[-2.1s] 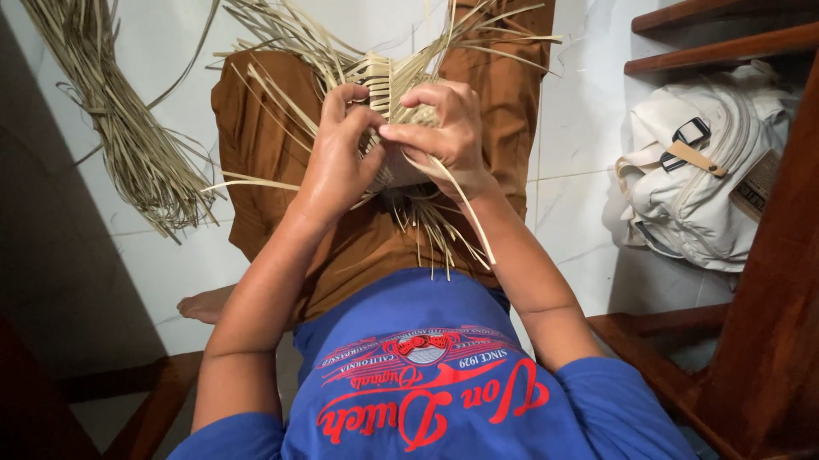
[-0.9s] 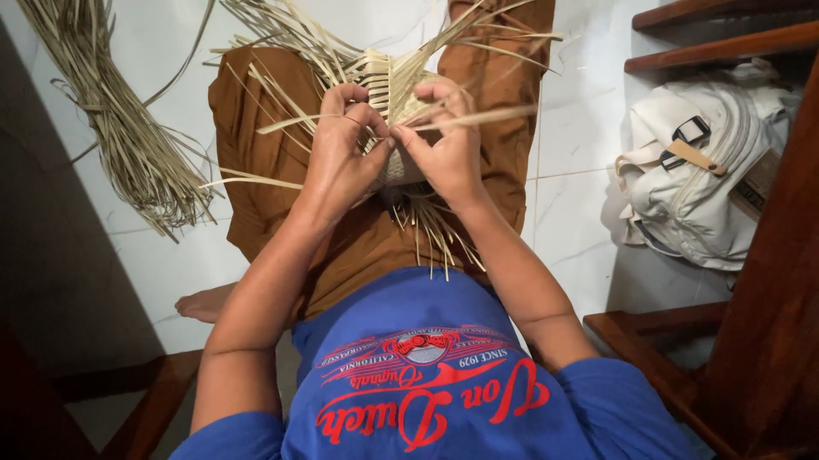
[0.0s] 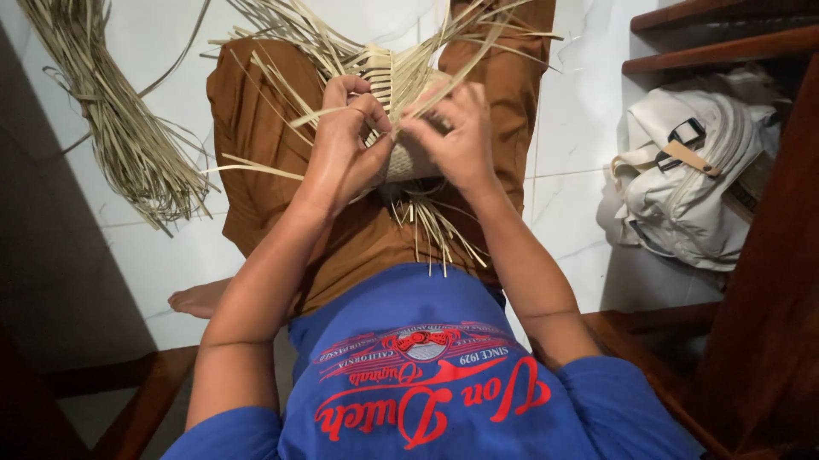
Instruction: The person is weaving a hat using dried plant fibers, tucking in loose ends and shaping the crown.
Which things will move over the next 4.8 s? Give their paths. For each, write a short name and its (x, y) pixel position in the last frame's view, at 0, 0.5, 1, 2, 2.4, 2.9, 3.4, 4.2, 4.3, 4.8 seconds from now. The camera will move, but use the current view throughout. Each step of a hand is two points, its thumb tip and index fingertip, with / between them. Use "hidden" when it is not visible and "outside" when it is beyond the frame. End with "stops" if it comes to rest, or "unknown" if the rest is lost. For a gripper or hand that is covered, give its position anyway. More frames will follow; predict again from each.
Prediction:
left hand: (388, 136)/(382, 136) (388, 136)/(381, 136) (391, 135)/(391, 135) (392, 130)/(383, 126) (395, 129)/(381, 127) (395, 127)/(392, 128) (391, 126)/(380, 126) (390, 122)/(388, 111) (389, 123)/(390, 117) (394, 127)/(391, 124)
right hand: (406, 119)/(410, 111) (404, 124)/(408, 114) (415, 100)/(422, 98) (447, 72)/(441, 78) (403, 114)/(408, 111) (407, 107)/(414, 103) (400, 115)/(405, 110) (403, 120)/(413, 110) (402, 130)/(411, 121) (405, 118)/(412, 111)

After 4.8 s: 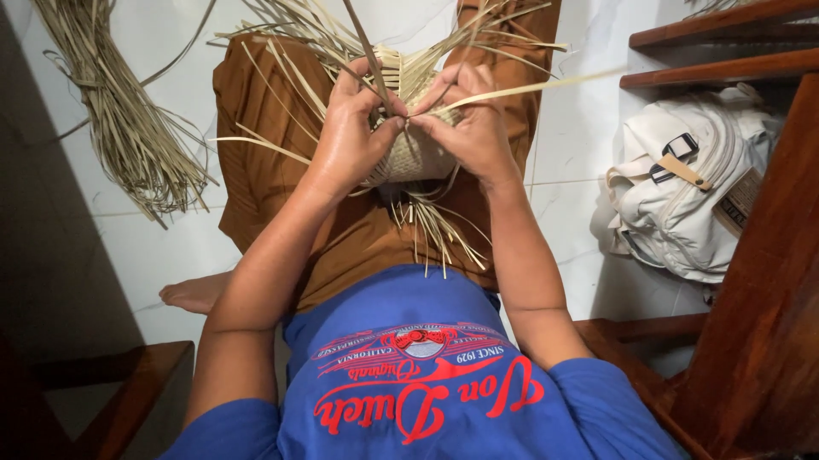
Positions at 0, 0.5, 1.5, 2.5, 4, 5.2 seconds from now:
left hand: (401, 125)/(398, 121) (396, 120)/(394, 109) (397, 120)/(391, 112) (397, 114)/(389, 93) (396, 112)/(389, 97) (398, 110)/(401, 103)
right hand: (412, 117)/(419, 110) (397, 104)/(400, 97) (396, 94)/(405, 96) (412, 92)/(424, 101) (418, 90)/(428, 91) (419, 114)/(424, 106)

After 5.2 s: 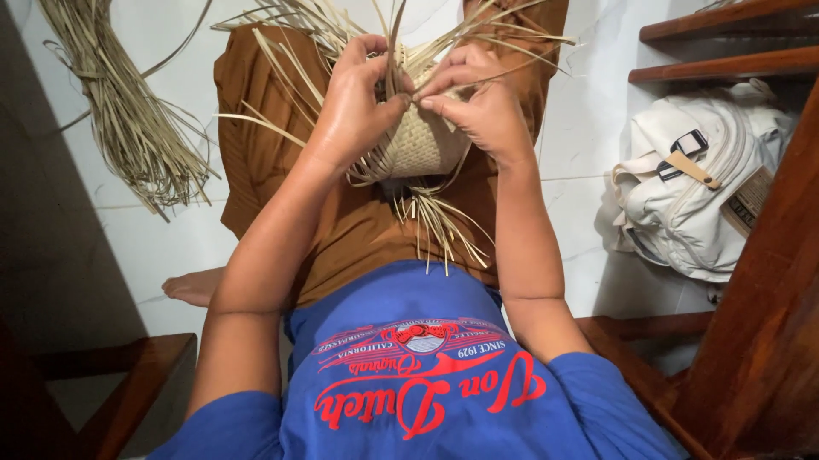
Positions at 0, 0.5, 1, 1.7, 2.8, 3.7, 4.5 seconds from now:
left hand: (400, 102)/(403, 93) (407, 95)/(397, 67) (397, 94)/(401, 76) (406, 89)/(398, 70) (398, 85)/(396, 56) (401, 84)/(392, 53) (405, 84)/(388, 43)
right hand: (421, 106)/(426, 97) (404, 70)/(410, 67) (430, 72)/(443, 71) (423, 77)/(425, 74) (458, 62)/(464, 59) (433, 51)/(440, 72) (412, 55)/(413, 49)

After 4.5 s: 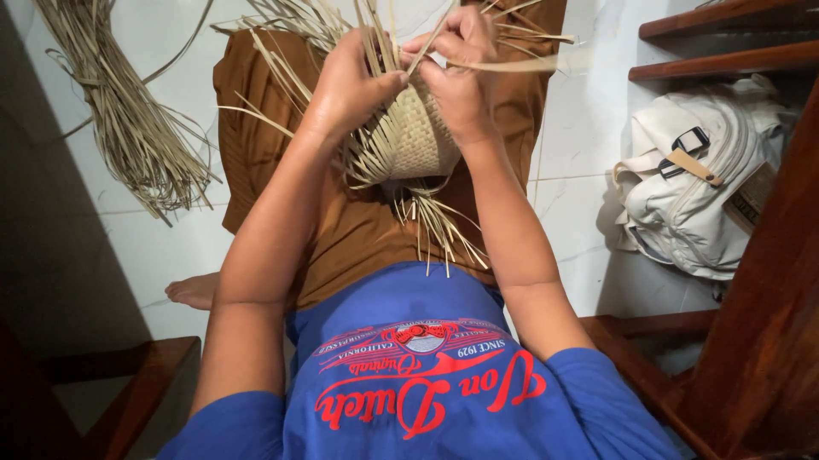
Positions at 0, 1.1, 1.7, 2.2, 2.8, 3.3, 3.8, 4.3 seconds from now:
partly woven straw hat: (408, 115) (405, 112) (405, 109) (386, 114) (381, 117) (372, 122) (374, 123) (381, 120)
left hand: (399, 82)/(382, 41) outside (341, 203)/(285, 134) (379, 170)/(365, 137) (371, 136)/(311, 72) (360, 91)/(312, 40) (370, 69)/(333, 48) (368, 79)/(338, 50)
right hand: (405, 52)/(406, 46) (424, 58)/(430, 63) (426, 54)/(428, 61) (407, 50)/(414, 59) (401, 47)/(407, 57) (389, 52)/(399, 57) (394, 70)/(403, 60) (421, 134)/(431, 120)

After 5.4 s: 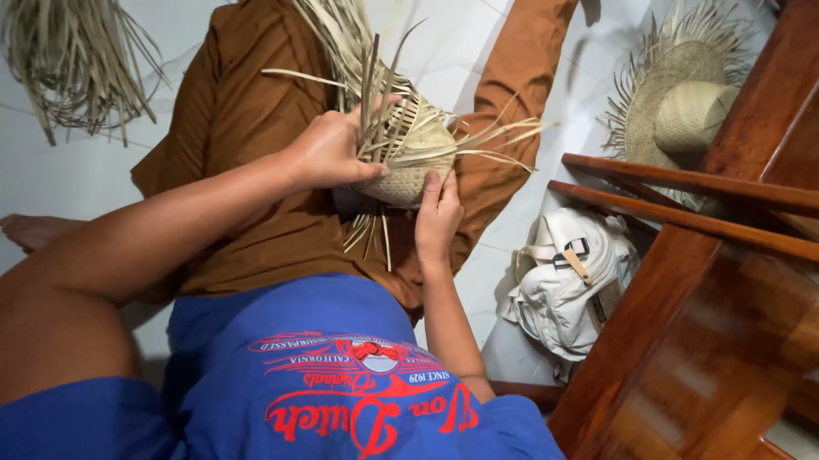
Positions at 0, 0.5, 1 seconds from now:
left hand: (383, 177)/(394, 94) (273, 73)/(284, 50) unknown
right hand: (429, 169)/(444, 161) (496, 166)/(494, 156) (452, 148)/(447, 140)

